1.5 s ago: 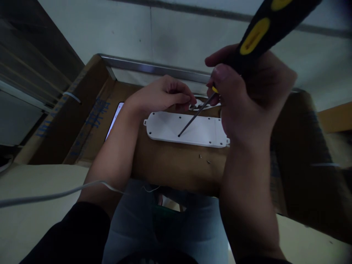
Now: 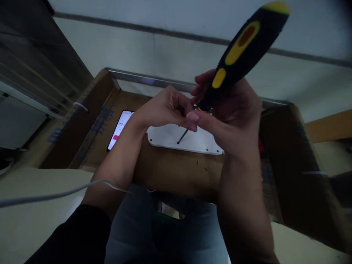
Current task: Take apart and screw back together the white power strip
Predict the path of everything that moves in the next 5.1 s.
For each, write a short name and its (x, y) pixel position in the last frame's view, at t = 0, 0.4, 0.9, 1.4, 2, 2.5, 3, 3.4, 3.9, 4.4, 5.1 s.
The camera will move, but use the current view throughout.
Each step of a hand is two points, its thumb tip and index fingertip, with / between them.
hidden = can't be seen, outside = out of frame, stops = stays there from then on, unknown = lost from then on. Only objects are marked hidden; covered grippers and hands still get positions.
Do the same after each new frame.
black and yellow screwdriver: (219, 82) (214, 84) (231, 96) (226, 92) (213, 85) (252, 66) (221, 72) (207, 68) (212, 72) (213, 68) (209, 73)
left hand: (198, 131)/(187, 123) (193, 143)/(195, 133) (201, 143)/(191, 130) (193, 132)/(198, 125) (198, 132)/(188, 120) (198, 90)/(195, 98) (198, 96)/(199, 102) (198, 110)/(201, 114) (196, 117)/(194, 119) (205, 126)/(199, 127) (197, 105)/(191, 109)
right hand: (185, 120)/(202, 84) (192, 116)/(204, 97) (180, 115)/(199, 93) unknown

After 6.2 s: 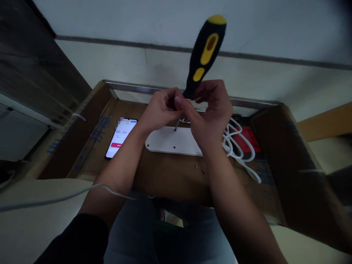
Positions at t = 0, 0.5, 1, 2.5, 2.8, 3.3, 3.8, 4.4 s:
black and yellow screwdriver: (195, 77) (199, 79) (199, 76) (204, 79) (214, 75) (244, 69) (241, 69) (257, 81)
left hand: (194, 110)/(181, 107) (196, 115)/(184, 112) (190, 115)/(179, 115) (194, 119)/(184, 114) (177, 139)/(178, 127) (183, 137)/(183, 127) (202, 143)/(200, 129) (201, 145)/(201, 131)
right hand: (179, 97)/(192, 94) (180, 98)/(196, 89) (178, 99)/(188, 86) (184, 97)/(188, 97) (194, 91)/(195, 92) (222, 80)/(223, 88) (221, 86)/(224, 93) (222, 105)/(220, 105)

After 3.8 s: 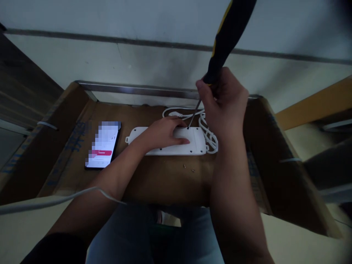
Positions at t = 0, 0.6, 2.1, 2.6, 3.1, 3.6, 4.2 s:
black and yellow screwdriver: (216, 65) (232, 76) (224, 87) (225, 88) stops
right hand: (198, 83)/(203, 90) (201, 102)/(200, 103) (200, 116)/(201, 110) stops

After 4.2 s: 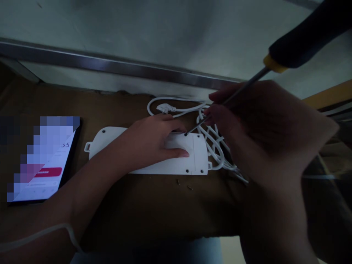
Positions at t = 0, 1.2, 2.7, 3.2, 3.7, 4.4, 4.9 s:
black and yellow screwdriver: (279, 57) (278, 60) (275, 61) (276, 61) (278, 61) (272, 62) (276, 59)
right hand: (211, 116)/(211, 108) (208, 118)/(210, 120) (208, 117)/(210, 115) (211, 116)/(214, 121) (213, 114)/(213, 114) (210, 113)/(215, 117) (205, 110)/(222, 119)

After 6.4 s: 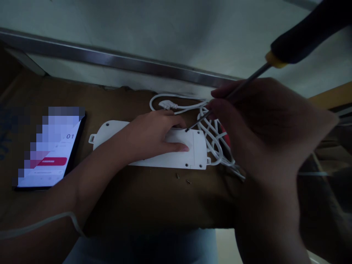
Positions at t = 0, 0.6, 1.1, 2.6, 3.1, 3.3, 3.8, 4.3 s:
black and yellow screwdriver: (281, 53) (274, 56) (280, 55) (273, 59) (276, 58) (270, 61) (267, 57) (272, 56)
right hand: (215, 103)/(215, 108) (211, 109)/(212, 108) (213, 108)/(210, 106) (210, 113)/(210, 106) (212, 110)/(211, 107) (212, 109)/(209, 105) (209, 115)/(230, 91) (214, 103)/(227, 106)

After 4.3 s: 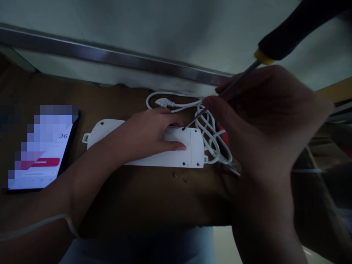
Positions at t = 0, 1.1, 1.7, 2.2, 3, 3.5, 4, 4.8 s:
black and yellow screwdriver: (268, 50) (276, 47) (278, 40) (282, 39) (281, 41) (288, 39) (279, 43) (269, 48)
right hand: (209, 101)/(222, 103) (215, 101)/(216, 73) (211, 103)/(219, 60) (214, 102)/(222, 60) (216, 100)/(222, 61) (214, 105)/(223, 63) (210, 106)/(216, 75) (210, 96)/(231, 94)

